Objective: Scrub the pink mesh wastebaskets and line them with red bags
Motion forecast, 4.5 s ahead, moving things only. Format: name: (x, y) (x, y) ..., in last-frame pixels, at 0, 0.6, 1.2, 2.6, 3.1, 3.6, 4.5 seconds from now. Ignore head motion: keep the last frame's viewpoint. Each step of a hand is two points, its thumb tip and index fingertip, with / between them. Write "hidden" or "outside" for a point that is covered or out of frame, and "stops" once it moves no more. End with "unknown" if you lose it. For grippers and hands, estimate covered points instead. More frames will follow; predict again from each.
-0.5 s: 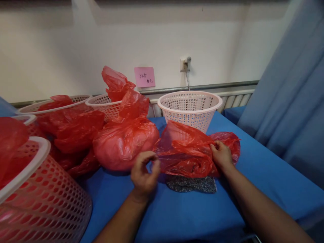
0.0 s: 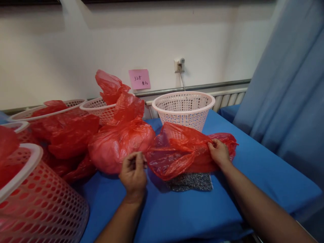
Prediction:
red plastic bag: (186, 153) (183, 158) (181, 169) (181, 166) (164, 147) (180, 55) (187, 86)
left hand: (142, 158)/(143, 156) (136, 176)/(138, 178) (166, 149)/(163, 154) (134, 169)/(134, 170) (85, 155)/(81, 148) (155, 20)/(156, 20) (159, 90)/(164, 89)
right hand: (209, 142)/(208, 145) (207, 142)/(205, 143) (205, 145)/(205, 149) (207, 146)/(205, 147) (239, 92)/(231, 99) (187, 77)/(187, 80) (210, 83)/(206, 81)

